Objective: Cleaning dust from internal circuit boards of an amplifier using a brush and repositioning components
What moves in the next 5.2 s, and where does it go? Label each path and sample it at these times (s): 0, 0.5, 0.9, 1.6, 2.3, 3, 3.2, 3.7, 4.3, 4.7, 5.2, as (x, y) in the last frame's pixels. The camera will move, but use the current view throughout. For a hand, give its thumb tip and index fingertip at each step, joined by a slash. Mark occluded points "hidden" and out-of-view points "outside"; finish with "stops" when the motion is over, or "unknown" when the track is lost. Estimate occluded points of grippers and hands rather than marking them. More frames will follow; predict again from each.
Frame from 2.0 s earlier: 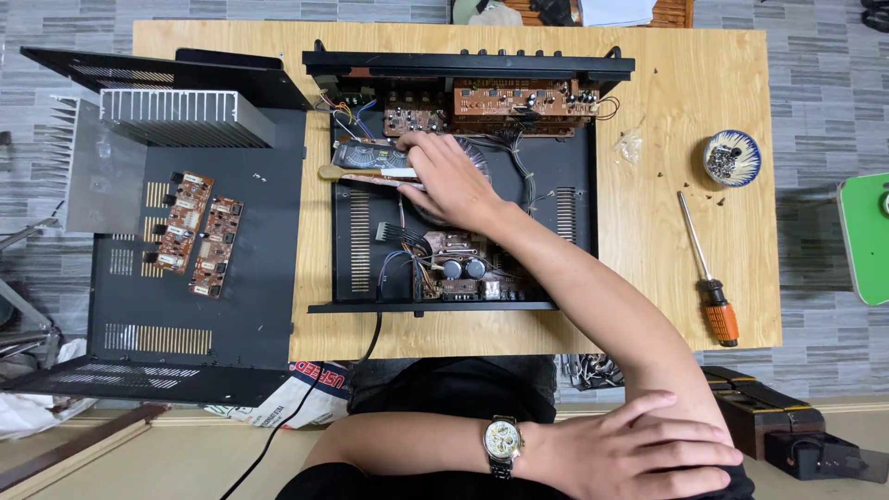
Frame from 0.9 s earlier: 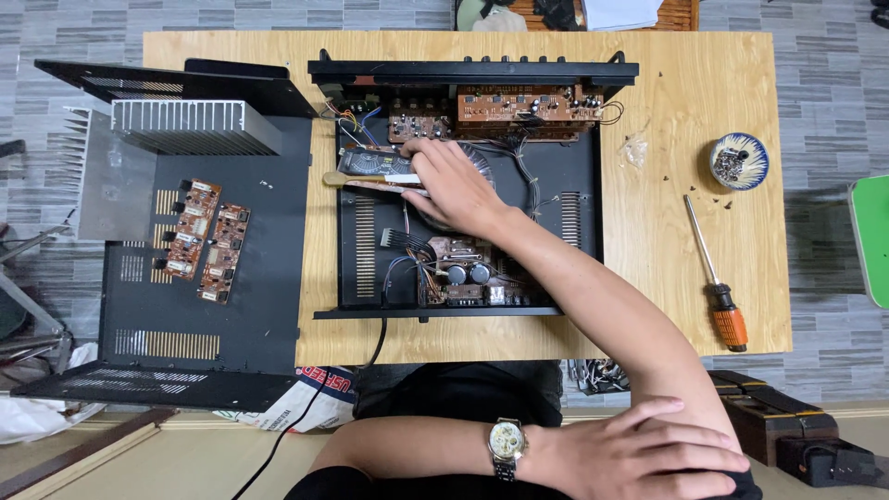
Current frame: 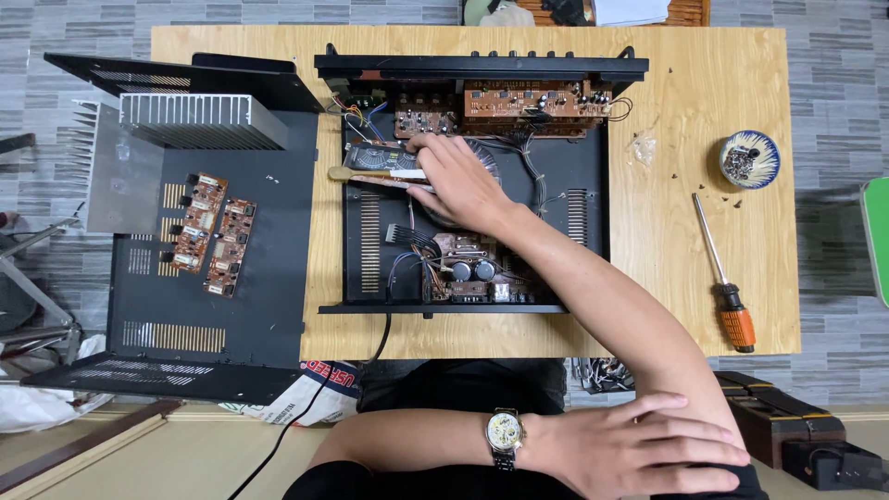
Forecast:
small brush with white handle: (393, 174) (393, 173) (393, 174) (393, 174) (392, 174) (403, 162) (407, 161) (408, 163) (453, 103) (450, 142) (464, 143)
left hand: (677, 493)/(732, 480) (674, 486)/(730, 481) (679, 494)/(732, 481) (677, 490)/(731, 480) (671, 492)/(723, 477) (299, 154)/(308, 154) (342, 163)/(339, 177) (346, 165)/(353, 171) (335, 158)/(341, 168) (328, 162)/(338, 159) (330, 162)/(339, 160)
right hand: (406, 187)/(421, 166) (407, 187)/(421, 167) (406, 187)/(422, 167) (407, 187)/(423, 166) (406, 187)/(419, 167) (411, 192)/(427, 171) (415, 191)/(431, 173) (414, 191)/(431, 174) (467, 123)/(486, 140) (468, 151)/(495, 168) (477, 148)/(506, 164)

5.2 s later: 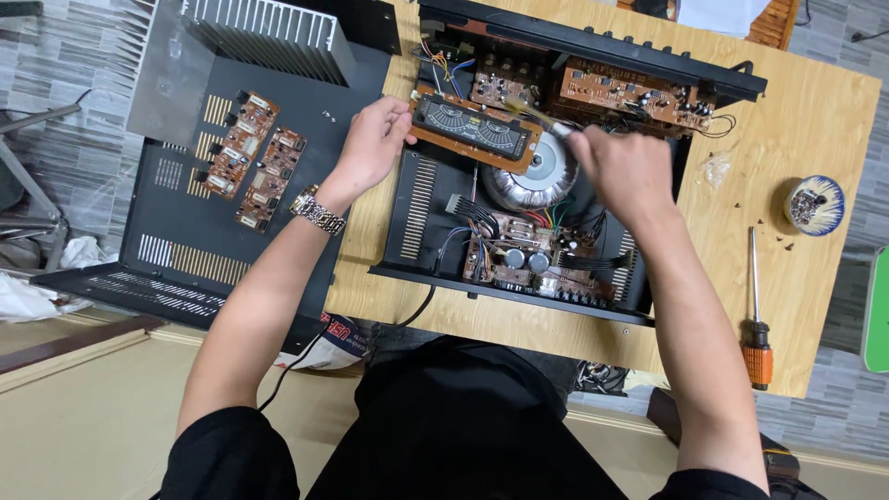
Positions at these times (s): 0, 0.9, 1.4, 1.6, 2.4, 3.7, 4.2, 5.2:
small brush with white handle: (558, 128) (531, 149) (500, 169) (497, 168) (544, 208) (595, 163) (577, 159) (543, 122)
right hand: (573, 137)/(596, 160) (545, 159)/(570, 175) (518, 182)/(538, 189) (516, 181)/(530, 187) (560, 219)/(579, 223) (607, 181)/(626, 197) (588, 177)/(609, 194) (555, 130)/(586, 145)

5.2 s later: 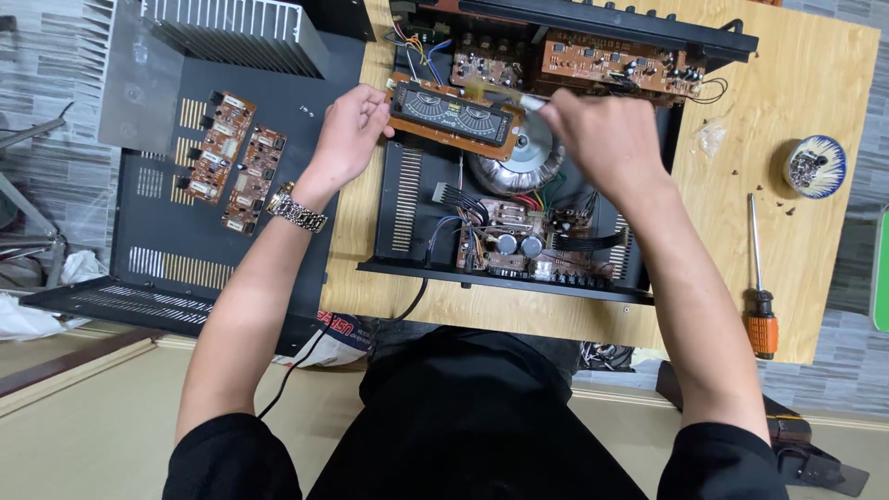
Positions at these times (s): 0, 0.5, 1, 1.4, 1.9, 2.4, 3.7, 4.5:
small brush with white handle: (525, 100) (507, 90) (497, 67) (480, 71) (440, 86) (432, 95) (431, 149) (521, 160)
left hand: (388, 106)/(390, 112) (386, 106)/(389, 114) (384, 106)/(387, 116) (384, 105)/(387, 116) (385, 106)/(388, 115) (384, 103)/(388, 113) (375, 92)/(393, 102) (393, 108)/(395, 119)
right hand: (538, 108)/(571, 121) (516, 99)/(549, 103) (525, 73)/(544, 82) (513, 79)/(512, 78) (463, 90)/(449, 81) (466, 104)/(447, 92) (450, 150)/(451, 147) (564, 179)/(543, 161)

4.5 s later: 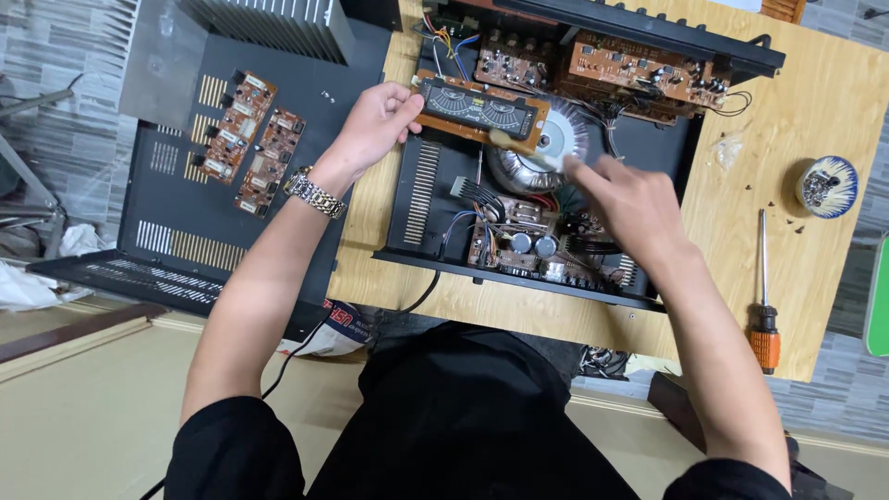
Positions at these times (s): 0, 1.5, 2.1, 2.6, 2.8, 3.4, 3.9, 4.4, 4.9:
small brush with white handle: (546, 160) (505, 85) (513, 69) (484, 89) (517, 88) (524, 101) (539, 93) (542, 105) (534, 110)
left hand: (421, 98)/(422, 110) (408, 96)/(416, 105) stops
right hand: (588, 182)/(569, 162) (536, 97)/(550, 99) (540, 91)/(543, 89) (506, 101)/(522, 115) (543, 103)/(554, 111) (545, 120)/(552, 123) (566, 112)/(567, 114) (568, 117)/(573, 126) (555, 129)/(561, 132)

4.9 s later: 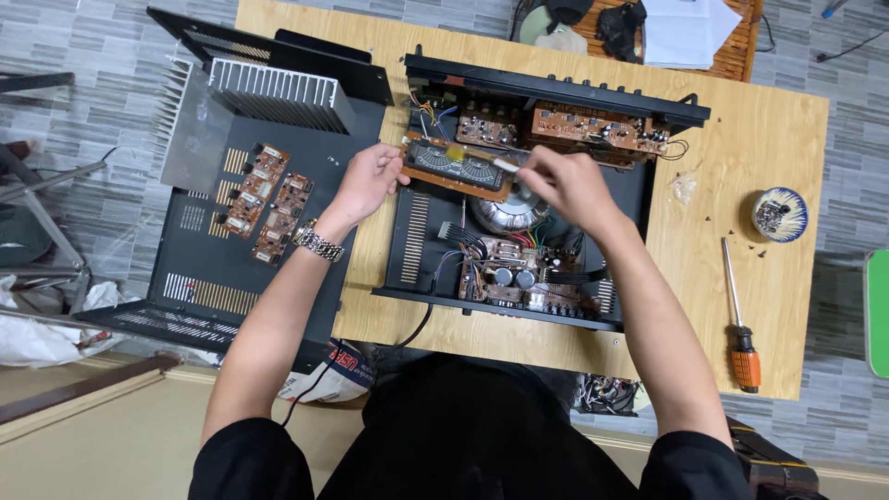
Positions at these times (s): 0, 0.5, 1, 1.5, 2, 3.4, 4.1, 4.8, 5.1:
small brush with white handle: (499, 164) (498, 165) (498, 167) (505, 157) (490, 163) (538, 166) (545, 144) (520, 178) (523, 170)
right hand: (517, 178)/(523, 180) (518, 179)/(518, 183) (521, 179)/(529, 172) (530, 170)/(539, 165) (515, 172)/(530, 170) (562, 183)/(563, 180) (569, 162)/(574, 168) (547, 188)/(551, 188) (552, 182)/(556, 186)

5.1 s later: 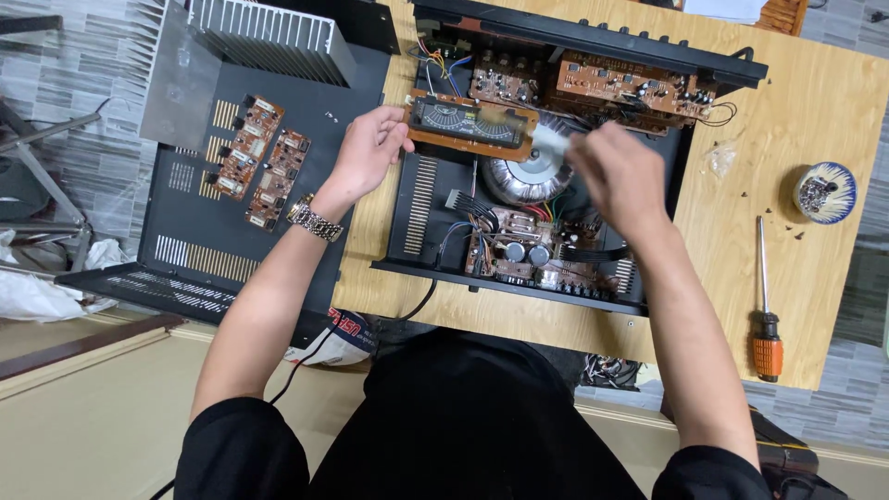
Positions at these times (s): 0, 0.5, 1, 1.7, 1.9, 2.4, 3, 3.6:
small brush with white handle: (539, 135) (491, 118) (470, 117) (571, 156) (554, 176) (581, 143) (577, 148) (556, 164)
right hand: (571, 150)/(576, 154) (527, 134)/(532, 139) (501, 129)/(518, 133) (598, 183)/(603, 175) (581, 195)/(585, 190) (610, 176)/(611, 167) (605, 179)/(606, 170) (585, 184)/(576, 180)

